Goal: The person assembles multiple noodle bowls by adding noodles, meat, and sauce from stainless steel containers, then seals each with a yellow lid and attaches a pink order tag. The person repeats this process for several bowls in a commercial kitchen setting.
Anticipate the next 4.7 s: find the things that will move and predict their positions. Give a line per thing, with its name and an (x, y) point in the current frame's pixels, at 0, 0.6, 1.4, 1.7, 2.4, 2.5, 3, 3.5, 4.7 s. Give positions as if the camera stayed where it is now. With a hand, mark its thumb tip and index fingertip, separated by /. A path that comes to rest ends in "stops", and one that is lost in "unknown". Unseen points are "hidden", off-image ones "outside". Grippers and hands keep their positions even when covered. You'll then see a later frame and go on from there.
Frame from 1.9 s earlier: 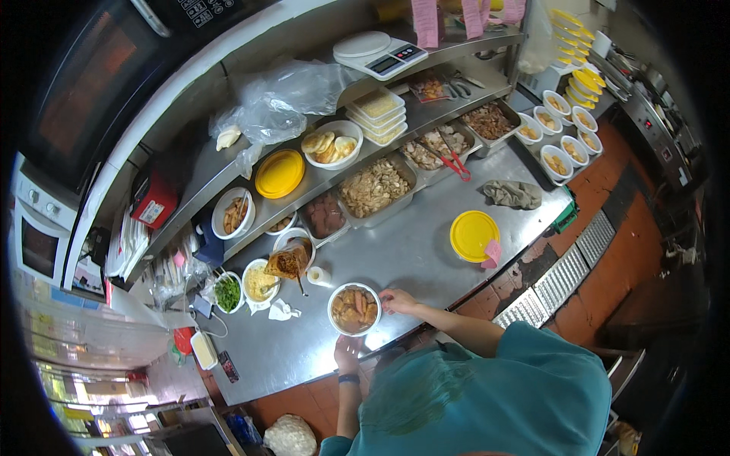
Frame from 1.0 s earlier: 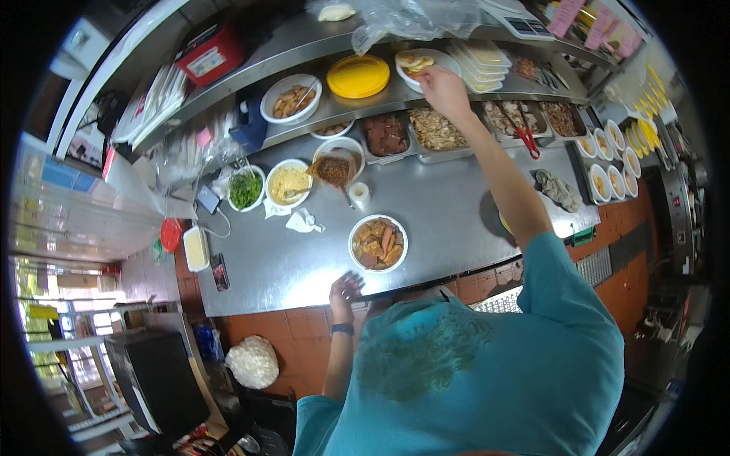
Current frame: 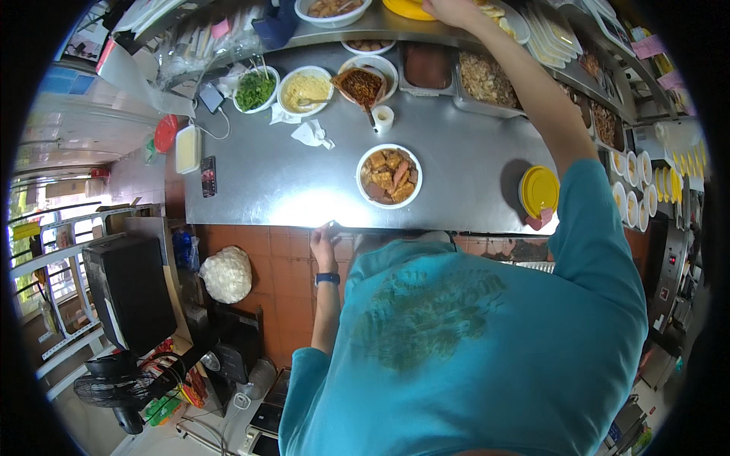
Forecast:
white bowl of meat and sausage: (389, 176) (389, 176) (385, 182) (381, 181) (395, 179) (396, 178) (394, 175) (400, 177) (440, 182)
yellow plastic lid: (411, 6) (397, 212) (386, 176) (382, 179) (395, 176) (395, 175) (392, 174) (401, 174) (443, 180)
left hand: (324, 225)/(328, 226) (339, 197)/(345, 193) (354, 186)/(355, 178) (351, 172)/(354, 168) (363, 179)/(362, 167) (366, 187)/(367, 174) (358, 185)/(354, 176) (394, 204)/(385, 184) (434, 208)/(431, 202)
right hand: outside (422, 188)/(417, 177) (411, 161)/(412, 151) (397, 158)/(396, 157) (417, 181)/(413, 182) (420, 198)/(417, 196) (417, 196)/(414, 194) (400, 205)/(404, 195) unknown

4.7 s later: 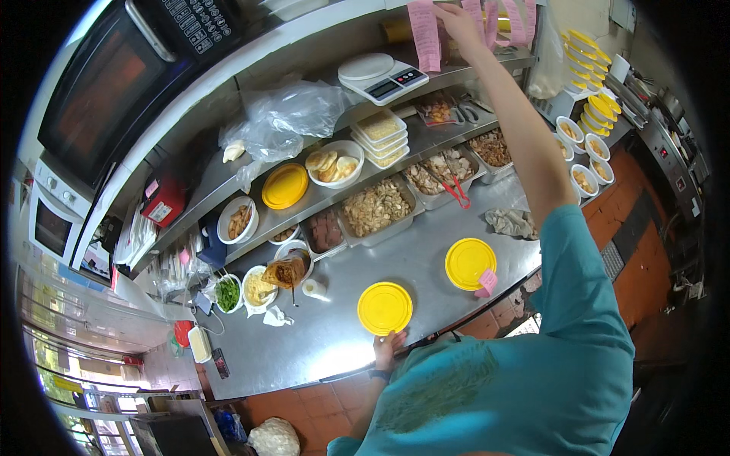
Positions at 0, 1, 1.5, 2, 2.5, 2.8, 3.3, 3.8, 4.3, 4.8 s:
white bowl of meat and sausage: (384, 310) (386, 307) (384, 310) (405, 312) (466, 269) (474, 255) (470, 260) stops
yellow plastic lid: (384, 308) (384, 306) (384, 308) (407, 310) (467, 267) (474, 253) stops
pink order ticket: (472, 21) (421, 286) (422, 309) (427, 329) (475, 300) (480, 279) (480, 285) stops
pink order ticket with QR code: hidden hidden hidden hidden hidden hidden (149, 188) (162, 170) (265, 340) (250, 347)
left hand: (393, 332)/(391, 328) (388, 328)/(384, 323) (375, 332)/(369, 328) (380, 324)/(379, 321) (414, 302)/(419, 298) (391, 345)/(393, 347) (270, 309)/(276, 316) (159, 167)/(151, 171) (270, 342)/(268, 332) (238, 338)/(242, 328)
right hand: (429, 8)/(430, 8) (399, 278)/(401, 277) (392, 296)/(405, 292) (428, 317)/(428, 318) (486, 289)/(480, 281) (491, 272)/(487, 269) (512, 280)/(516, 275) (362, 333)/(362, 326) (278, 346)/(277, 338) (271, 359)/(274, 361)

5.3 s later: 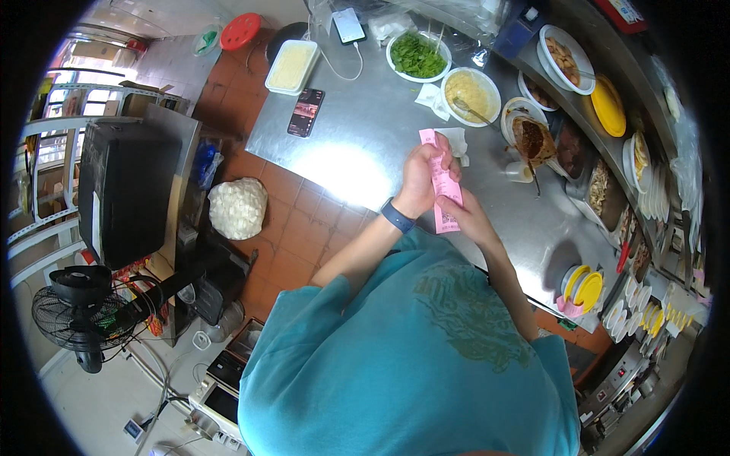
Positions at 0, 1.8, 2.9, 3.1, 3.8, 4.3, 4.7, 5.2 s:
pink order ticket with QR code: (441, 182) (430, 184) (470, 210) (504, 187) hidden hidden hidden hidden
left hand: (438, 148)/(445, 148) (415, 138)/(435, 126) (470, 173)/(484, 153) (474, 200)/(481, 149) (458, 205)/(469, 198) (481, 274)/(478, 277) (509, 301)/(500, 306) (557, 358)/(552, 354)
right hand: (442, 197)/(436, 197) (530, 20)/(529, 26) (473, 166)/(470, 165) (542, 145)/(527, 140) (661, 147)/(648, 145) (474, 295)/(468, 296) (433, 319)/(425, 320) (463, 339)/(460, 338)

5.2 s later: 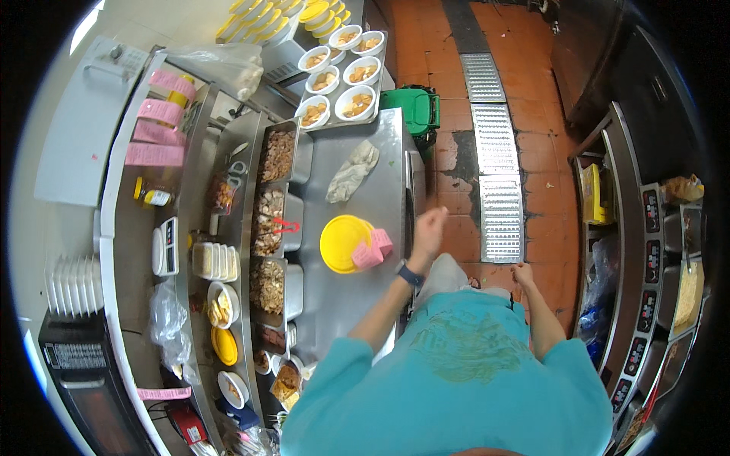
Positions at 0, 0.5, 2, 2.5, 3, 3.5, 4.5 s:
white bowl of tofu and radish: hidden hidden (580, 150) (676, 211) (690, 253) (693, 255) (697, 256)
red-handled metal tongs: hidden hidden (643, 399) (645, 380) (659, 390) (707, 278) hidden
left hand: (442, 208)/(441, 224) (332, 82)/(336, 84) (568, 151)/(568, 144) (675, 187)/(673, 193) (691, 229)/(688, 234) (696, 229)/(691, 230) (699, 233)/(695, 236)
right hand: (511, 267)/(511, 272) (525, 261)/(525, 270) (635, 417)/(633, 433) (638, 396)/(642, 402) (654, 389)/(647, 401) (707, 281)/(703, 299) unknown

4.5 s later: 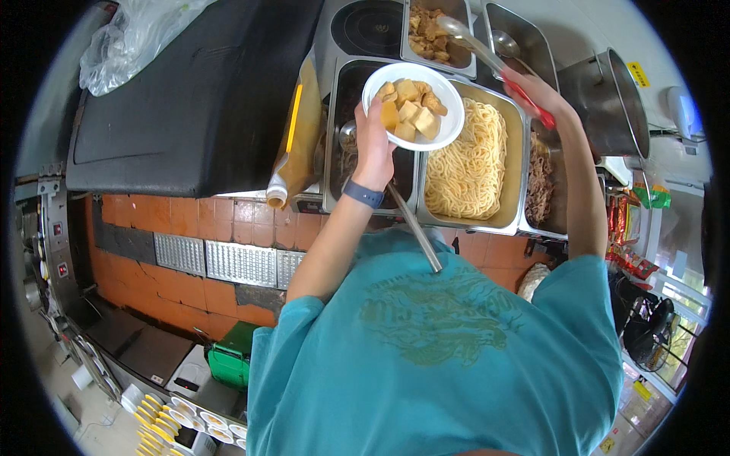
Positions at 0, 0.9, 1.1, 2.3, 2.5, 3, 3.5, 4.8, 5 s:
white bowl of tofu and radish: (413, 106) (401, 107) (400, 115) (409, 122) (409, 107) (427, 98) (419, 103) (412, 113) (404, 109)
red-handled metal tongs: (497, 68) (480, 53) (470, 51) (477, 50) (496, 51) (500, 120) (506, 128) (484, 43) (497, 56)
left hand: (375, 100)/(378, 95) (355, 102)/(369, 96) (354, 109)/(368, 103) (370, 114)/(375, 109) (370, 101)/(371, 96) (384, 83)/(391, 80) (374, 88)/(385, 83) (364, 101)/(376, 94) (357, 100)/(369, 91)
right hand: (505, 71)/(513, 96) (494, 63)/(504, 48) (488, 60)/(495, 45) (493, 59)/(500, 47) (514, 65)/(522, 54) (533, 138)/(542, 120) (539, 163)/(546, 141) (479, 64)/(494, 61) (497, 75)/(510, 65)

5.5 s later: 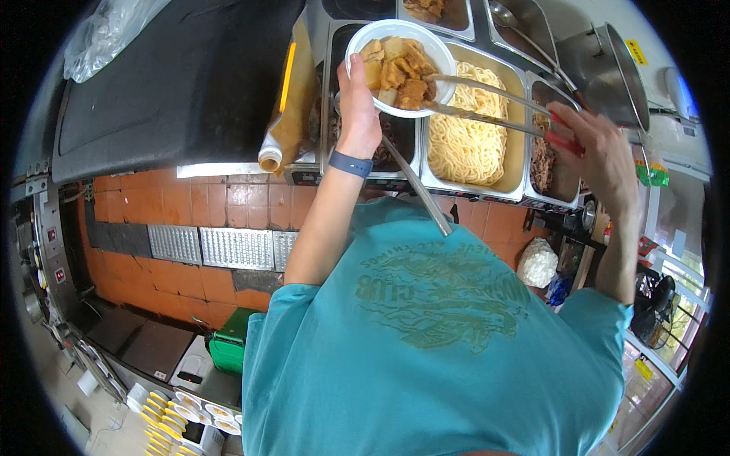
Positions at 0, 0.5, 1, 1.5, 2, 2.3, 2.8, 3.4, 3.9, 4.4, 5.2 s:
white bowl of tofu and radish: (400, 68) (404, 67) (373, 56) (437, 86) (388, 328) (406, 268) (437, 220) (441, 216) (459, 217) (466, 217) (467, 211)
red-handled metal tongs: (508, 112) (537, 63) (547, 49) (538, 121) (498, 88) (510, 116) (533, 127) (579, 123) (641, 161) (678, 224) hidden
bunch of noodles: hidden hidden hidden hidden hidden (475, 110) (488, 97) (525, 86) (582, 101) (644, 145) (655, 53)
left hand: (353, 58)/(362, 53) (351, 57)/(366, 51) (326, 60)/(333, 47) (369, 112)/(373, 68) (372, 372)/(358, 335) (379, 301)/(377, 274) (407, 241)/(408, 219) (409, 233)/(409, 213) (426, 225)/(427, 205) (432, 220)/(435, 201) (431, 219)/(434, 199)
right hand: (561, 140)/(555, 105) (580, 98)/(575, 63) (548, 75)/(555, 63) (554, 143)/(561, 126) (516, 99)/(519, 89) (531, 130)/(531, 120) (550, 150)/(550, 154) (590, 139)/(582, 151) (648, 179)/(631, 184) (681, 238)/(665, 238) unknown

